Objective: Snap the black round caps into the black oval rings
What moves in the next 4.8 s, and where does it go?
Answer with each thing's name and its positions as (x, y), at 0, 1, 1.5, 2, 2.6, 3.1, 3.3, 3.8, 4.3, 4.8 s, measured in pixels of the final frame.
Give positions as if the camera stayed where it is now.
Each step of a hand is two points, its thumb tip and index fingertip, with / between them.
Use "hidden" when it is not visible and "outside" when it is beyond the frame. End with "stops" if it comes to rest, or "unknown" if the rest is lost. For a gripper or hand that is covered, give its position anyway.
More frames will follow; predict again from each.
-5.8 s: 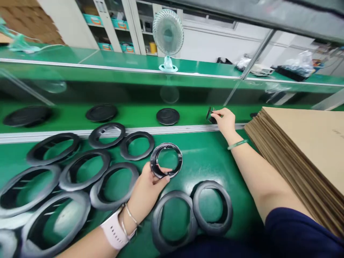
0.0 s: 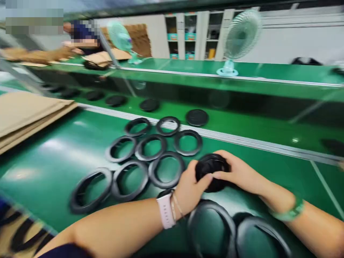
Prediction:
black oval ring: (213, 173) (248, 122) (229, 121) stops
black oval ring: (211, 231) (218, 196) (221, 184) (216, 172) (210, 165) stops
black round cap: (213, 171) (249, 121) (229, 120) stops
black round cap: (333, 146) (333, 146) (302, 139) (299, 140) (224, 162) (218, 165) (219, 166) (216, 166) stops
right hand: (214, 175)/(211, 160) (266, 129)/(267, 123) (298, 137)/(303, 133) (298, 139)/(302, 137) (225, 162)/(222, 164) (222, 170)/(217, 170) (223, 170)/(218, 170) (219, 169)/(216, 171) (219, 169)/(212, 166) (219, 169)/(209, 160)

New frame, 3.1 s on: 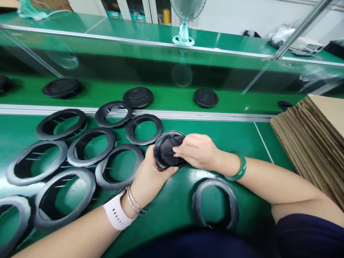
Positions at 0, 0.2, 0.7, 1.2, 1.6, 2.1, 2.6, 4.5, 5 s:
left hand: (177, 166)/(164, 146) (177, 166)/(166, 147) (178, 166)/(166, 149) (178, 166)/(165, 150) (179, 167)/(167, 150) (179, 166)/(165, 149) (172, 156)/(166, 147) unknown
right hand: (178, 153)/(175, 153) (179, 153)/(176, 153) (176, 152)/(176, 154) (178, 152)/(172, 150) (179, 151)/(168, 144) (176, 145)/(171, 140) (176, 143)/(178, 140) unknown

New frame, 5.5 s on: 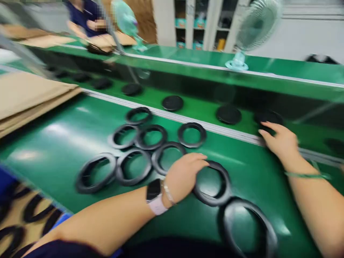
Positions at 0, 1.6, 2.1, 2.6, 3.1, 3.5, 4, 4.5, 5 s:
black oval ring: (268, 120) (261, 118) stops
black oval ring: (211, 183) (213, 164) (218, 163) (217, 164) (206, 163) (206, 163) (205, 165) (204, 166) (203, 169)
black round cap: (268, 118) (260, 117) stops
black round cap: (335, 146) (292, 133) (260, 147) (218, 165) (214, 163) (211, 163) (209, 164) (206, 166) (205, 168)
left hand: (197, 168)/(210, 166) (216, 180)/(211, 171) (217, 189)/(215, 164) (217, 187)/(206, 165) (213, 180)/(207, 163) (215, 178)/(208, 162) (216, 178)/(208, 162) (216, 181)/(205, 160) (213, 169)/(207, 160)
right hand: (262, 129)/(260, 124) (295, 131)/(296, 130) unknown

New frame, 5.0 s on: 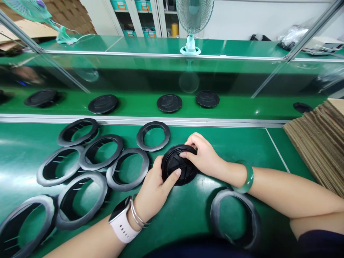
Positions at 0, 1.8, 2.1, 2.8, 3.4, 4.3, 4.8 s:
black oval ring: (180, 165) (232, 100) stops
black oval ring: (153, 136) (181, 172) (181, 168) (180, 162) (179, 158) stops
black round cap: (180, 165) (232, 99) stops
black round cap: (302, 108) (302, 108) (302, 106) (267, 108) (182, 158) (180, 159) (178, 159)
left hand: (178, 169)/(172, 160) (177, 182)/(182, 175) unknown
right hand: (183, 152)/(188, 151) (263, 102)/(269, 95) (281, 99)/(288, 99) (270, 96)/(271, 101) (184, 159)/(182, 159) (186, 161)/(179, 164) (183, 160)/(181, 162)

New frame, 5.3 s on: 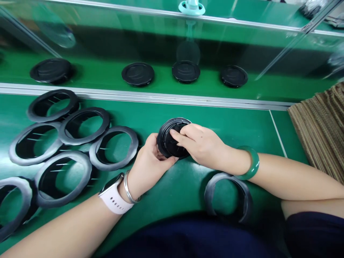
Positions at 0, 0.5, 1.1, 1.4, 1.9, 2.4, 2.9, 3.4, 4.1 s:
black oval ring: (174, 139) (175, 140) (176, 137) (176, 142) (175, 142) (184, 121) (254, 81) stops
black round cap: (175, 139) (176, 140) (176, 138) (176, 142) (176, 142) (185, 120) (254, 80) stops
left hand: (179, 156)/(168, 141) (178, 157)/(169, 142) (179, 155)/(167, 137) (178, 152)/(169, 134) (174, 145)/(170, 136) (170, 143)/(162, 126) (170, 143)/(168, 132) (172, 145)/(172, 135) (174, 152)/(177, 142)
right hand: (184, 139)/(172, 135) (182, 141)/(170, 135) (185, 126)/(180, 118) (180, 130)/(182, 127) (177, 137)/(182, 129) (191, 117)/(194, 105) (227, 91)/(224, 82) (219, 96)/(215, 90) (172, 108)/(168, 98)

